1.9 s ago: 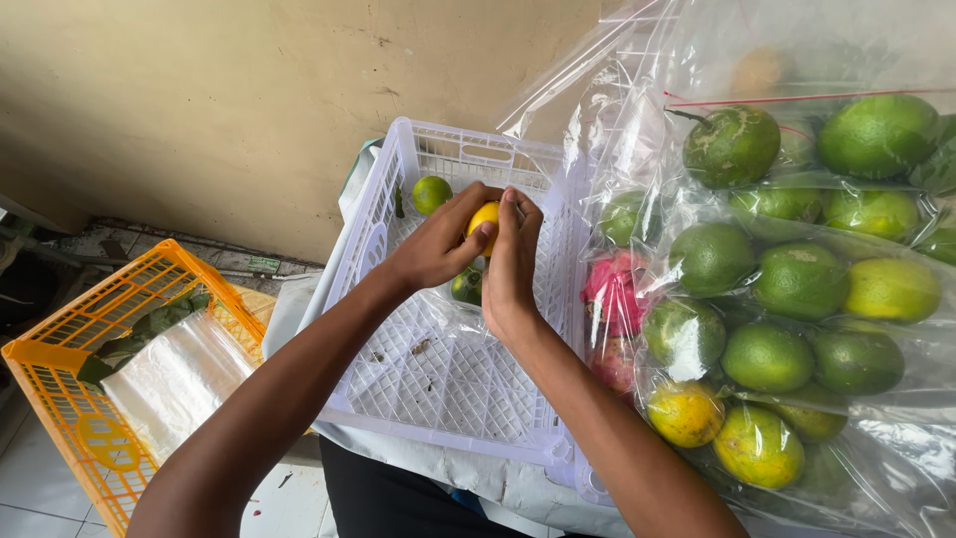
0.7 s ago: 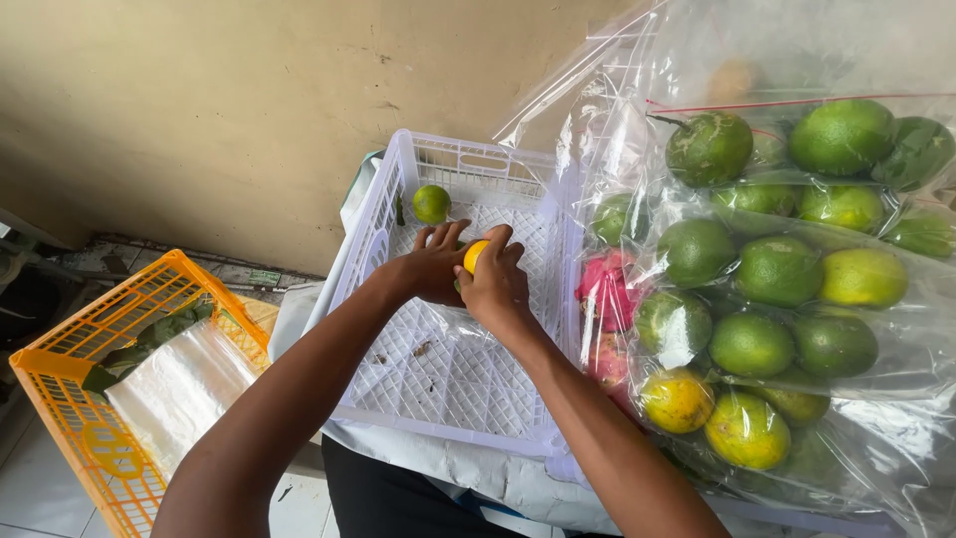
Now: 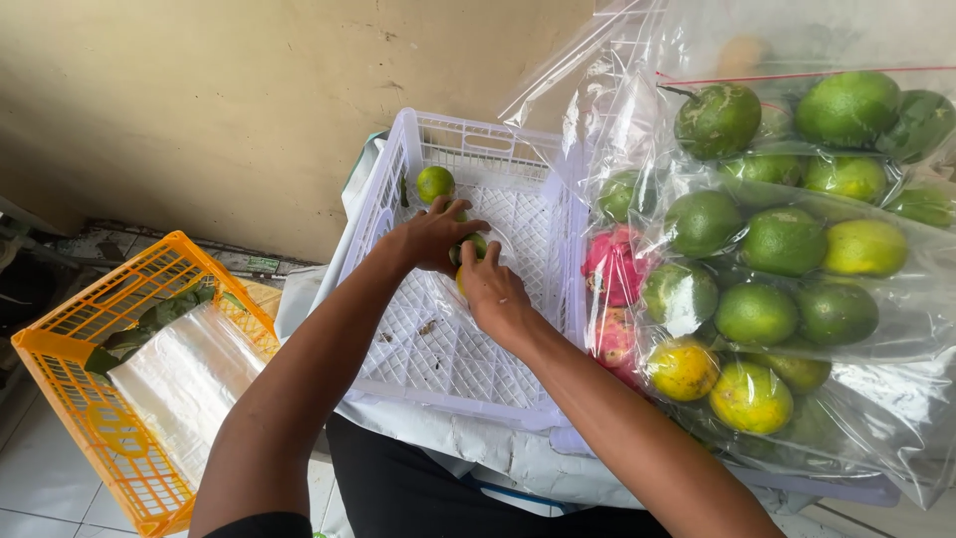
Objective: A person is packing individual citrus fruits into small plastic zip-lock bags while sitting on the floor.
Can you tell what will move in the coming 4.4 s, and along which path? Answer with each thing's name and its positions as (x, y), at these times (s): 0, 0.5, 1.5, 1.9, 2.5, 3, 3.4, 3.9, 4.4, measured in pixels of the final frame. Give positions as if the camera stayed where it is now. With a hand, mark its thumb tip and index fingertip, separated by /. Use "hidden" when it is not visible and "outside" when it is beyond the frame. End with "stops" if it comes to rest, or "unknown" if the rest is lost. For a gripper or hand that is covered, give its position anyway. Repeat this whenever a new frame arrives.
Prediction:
yellowish-green citrus fruit: (435, 185) (435, 185) (435, 185) (435, 185) (443, 174) (443, 179) (472, 138) (480, 166) (497, 198)
small clear zip-lock bag: (472, 269) (474, 263) (463, 258) (466, 257) (481, 247) (483, 240) (475, 252) (465, 265) (465, 265)
left hand: (456, 280)/(484, 230) (457, 279)/(484, 216) (429, 219)/(418, 208) (433, 213)/(424, 202) (417, 205)/(445, 174) (416, 194)/(443, 172) (458, 168)/(475, 117) (477, 146)/(483, 164) (459, 143)/(455, 151)
right hand: (484, 300)/(469, 258) (487, 310)/(464, 268) (490, 294)/(476, 261) (495, 292)/(476, 260) (451, 293)/(452, 276) (450, 286)/(455, 261) (450, 226)/(467, 190) (525, 185)/(531, 173) (517, 178)/(514, 191)

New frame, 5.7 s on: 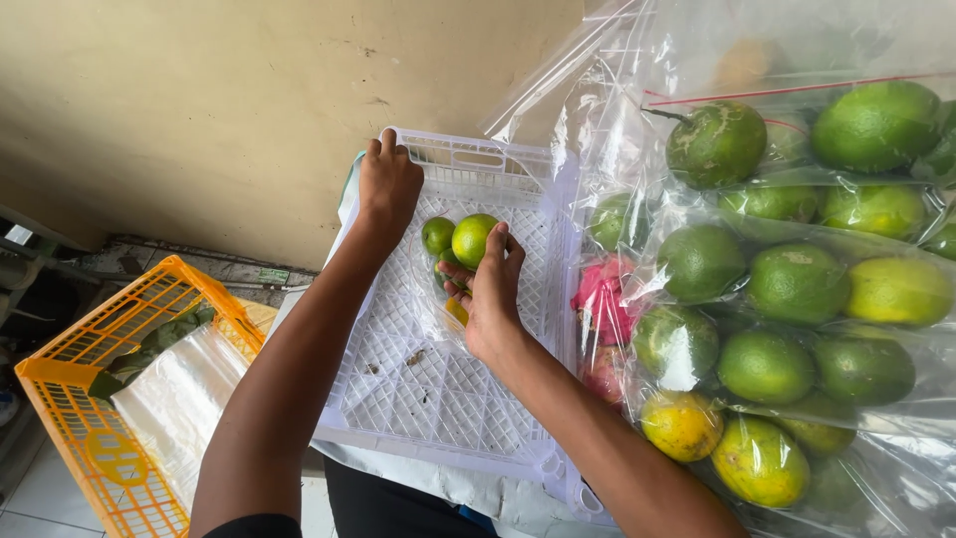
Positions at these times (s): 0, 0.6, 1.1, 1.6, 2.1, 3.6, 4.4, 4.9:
yellowish-green citrus fruit: (478, 241) (474, 243) (474, 242) (460, 235) (460, 224) (471, 251) (479, 245) (480, 240)
small green leaf: hidden hidden (431, 174) (426, 203) hidden (443, 226) (422, 210) (422, 210)
left hand: (397, 188)/(400, 182) (400, 200)/(401, 192) (416, 170)/(421, 166) (454, 186)/(466, 189) (455, 235)/(490, 203) (457, 238)/(469, 214) (433, 358)/(458, 312) (456, 404)/(469, 349)
right hand: (506, 223)/(498, 235) (502, 225)/(494, 237) (501, 224)/(496, 235) (479, 213)/(479, 226) (492, 218)/(475, 231) (503, 204)/(477, 229) (444, 237)/(492, 217) (519, 212)/(465, 221)

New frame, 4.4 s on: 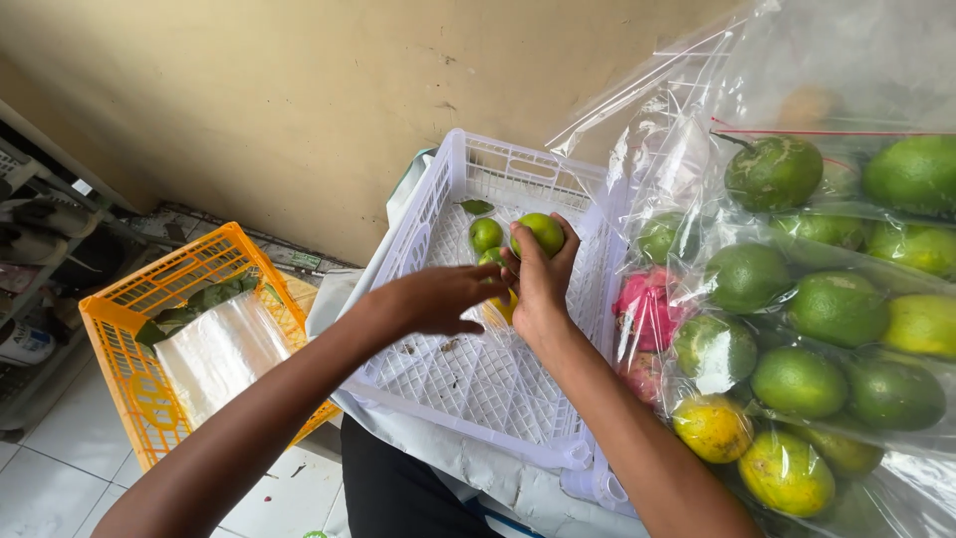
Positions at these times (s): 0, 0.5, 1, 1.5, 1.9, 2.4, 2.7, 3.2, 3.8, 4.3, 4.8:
yellowish-green citrus fruit: (538, 238) (543, 232) (538, 236) (526, 222) (540, 222) (488, 275) (488, 283) (478, 298) (475, 322) (485, 338) (489, 344)
small clear zip-lock bag: (491, 293) (487, 288) (486, 289) (488, 287) (491, 289) (498, 296) (496, 297) (498, 300) (492, 309) (492, 315) (492, 322)
left hand: (482, 335)/(509, 296) (493, 383)/(510, 335) (500, 361)/(505, 332) (499, 361)/(504, 337) (511, 383)/(507, 348) (508, 373)/(499, 339) (505, 370)/(487, 346) (494, 382)/(483, 343) (491, 397)/(473, 359) (476, 377)/(482, 364) (494, 395)/(487, 377)
right hand: (510, 224)/(552, 215) (583, 209)/(530, 212) (574, 206)/(517, 209) (554, 210)/(532, 197) (570, 210)/(559, 189) (465, 268)/(491, 249) (471, 286)/(489, 258) (458, 322)/(469, 277) (479, 346)/(455, 310) (500, 356)/(451, 324) (503, 362)/(478, 329)

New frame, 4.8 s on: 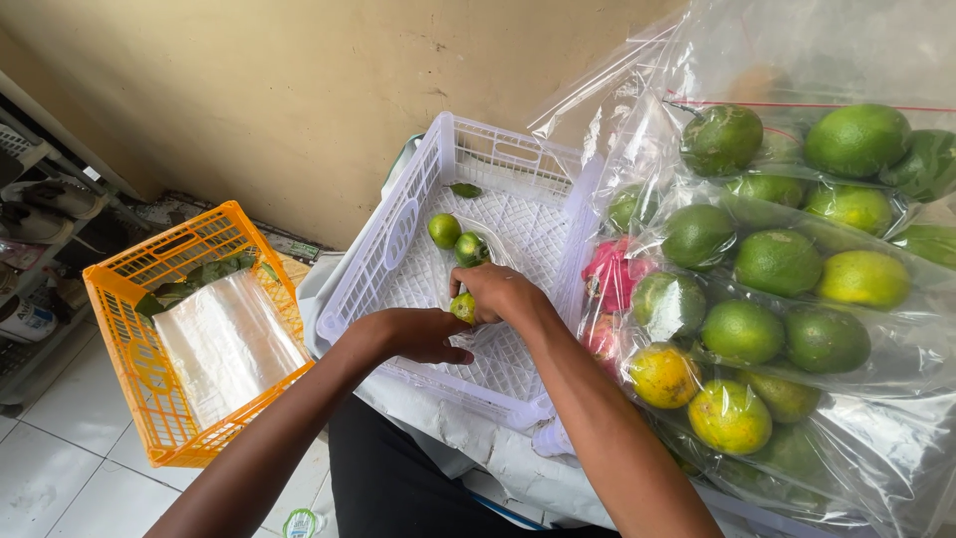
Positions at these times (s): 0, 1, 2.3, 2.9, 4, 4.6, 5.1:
yellow citrus fruit: (483, 282) (483, 282) hidden (511, 279) (511, 278) (501, 279) (495, 295)
yellowish-green citrus fruit: (468, 306) (477, 321) (451, 301) (476, 284) (471, 269) (469, 268) (463, 276)
small green citrus fruit: (444, 230) (444, 230) (444, 230) hidden (439, 189) (452, 216) (452, 216)
small clear zip-lock bag: (475, 294) (479, 293) (464, 284) (484, 246) (494, 230) (491, 214) (487, 227)
left hand: (471, 355)/(467, 342) (475, 309)/(467, 293) (461, 271)/(430, 208) (437, 230)/(429, 241) (446, 153)/(438, 193) (431, 186)/(459, 158) (475, 207)/(465, 162)
right hand: (482, 327)/(461, 298) (500, 289)/(509, 260) (489, 257)/(500, 232) (523, 177)/(535, 159) (545, 173)/(549, 158) (536, 187)/(558, 144) (516, 191)/(529, 160)

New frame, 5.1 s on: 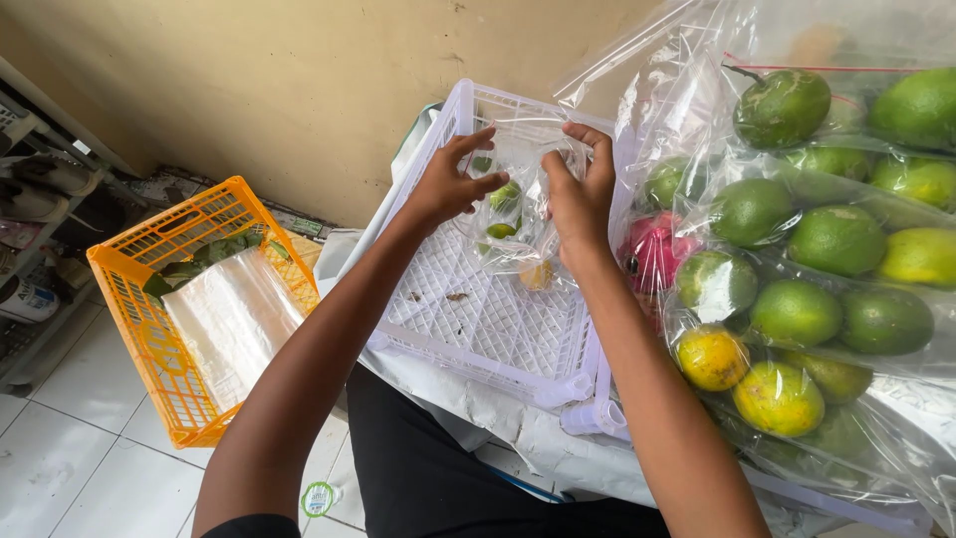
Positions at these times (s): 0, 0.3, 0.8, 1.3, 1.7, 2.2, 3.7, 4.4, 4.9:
yellow citrus fruit: (536, 273) (521, 282) (524, 289) (535, 324) (538, 311) (531, 317) stops
yellowish-green citrus fruit: (496, 254) (499, 265) (504, 279) (507, 291) (510, 280) hidden (494, 307) stops
small green citrus fruit: (502, 194) (502, 194) (502, 194) (502, 194) (502, 194) (502, 194) (502, 194) (502, 194) (553, 147)
dark green citrus fruit: (503, 226) (520, 230) (512, 251) (522, 246) (531, 242) (531, 206) hidden hidden hidden
small clear zip-lock bag: (517, 202) (525, 217) (521, 248) (524, 270) (527, 245) (545, 236) (526, 262) stops
left hand: (504, 180)/(491, 132) (515, 227)/(482, 143) (503, 225)/(483, 220) (510, 223)/(511, 205) (506, 182)/(507, 161) (525, 191)/(518, 177) (508, 210)/(498, 199) (563, 184)/(535, 166) (513, 190)/(556, 168)
right hand: (551, 163)/(566, 129) (561, 197)/(592, 143) (517, 256)/(554, 183) (514, 241)/(572, 201) (556, 220)/(573, 143) (515, 252)/(513, 215) (515, 253)/(515, 240) (512, 265)/(513, 272) (503, 266)/(509, 273)

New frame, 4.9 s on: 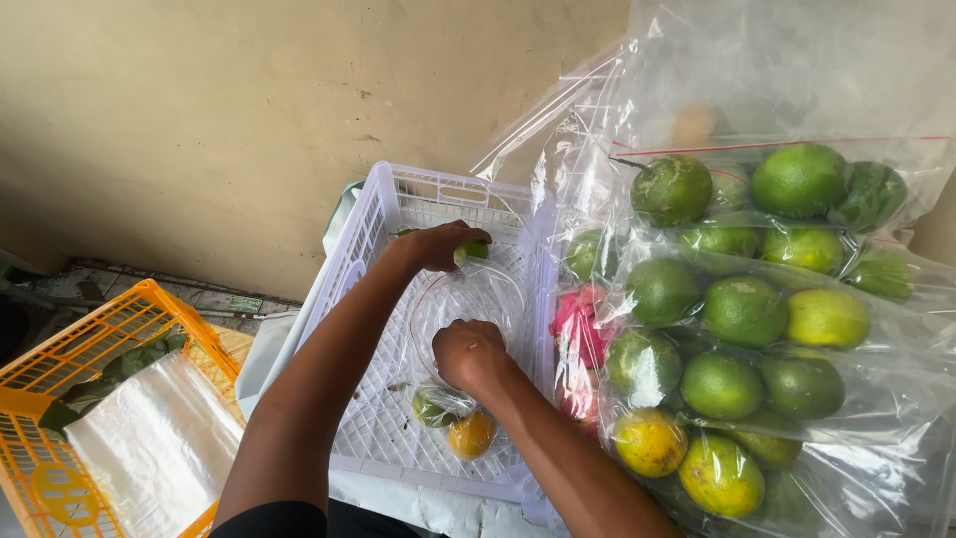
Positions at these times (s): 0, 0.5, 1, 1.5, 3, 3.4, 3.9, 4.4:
small green citrus fruit: (471, 250) (431, 196) (464, 289) (445, 267) (468, 312) (457, 323) (455, 328) (447, 327)
small clear zip-lock bag: (465, 344) (462, 338) (466, 361) (467, 360) (473, 372) (468, 366) (458, 359) (455, 344)
left hand: (448, 270)/(489, 242) (445, 223)/(438, 173) (452, 316)/(475, 266) (454, 250)/(471, 260) (468, 335)/(485, 302) (460, 322)/(477, 317) (448, 291)/(445, 237) (426, 248)/(429, 219)
right hand: (443, 359)/(452, 362) (437, 360)/(452, 366) (453, 367)/(458, 366) (449, 362)/(455, 354) (449, 372)/(451, 354) (470, 356)/(472, 369) (474, 318)/(487, 285) (491, 319)/(484, 266)

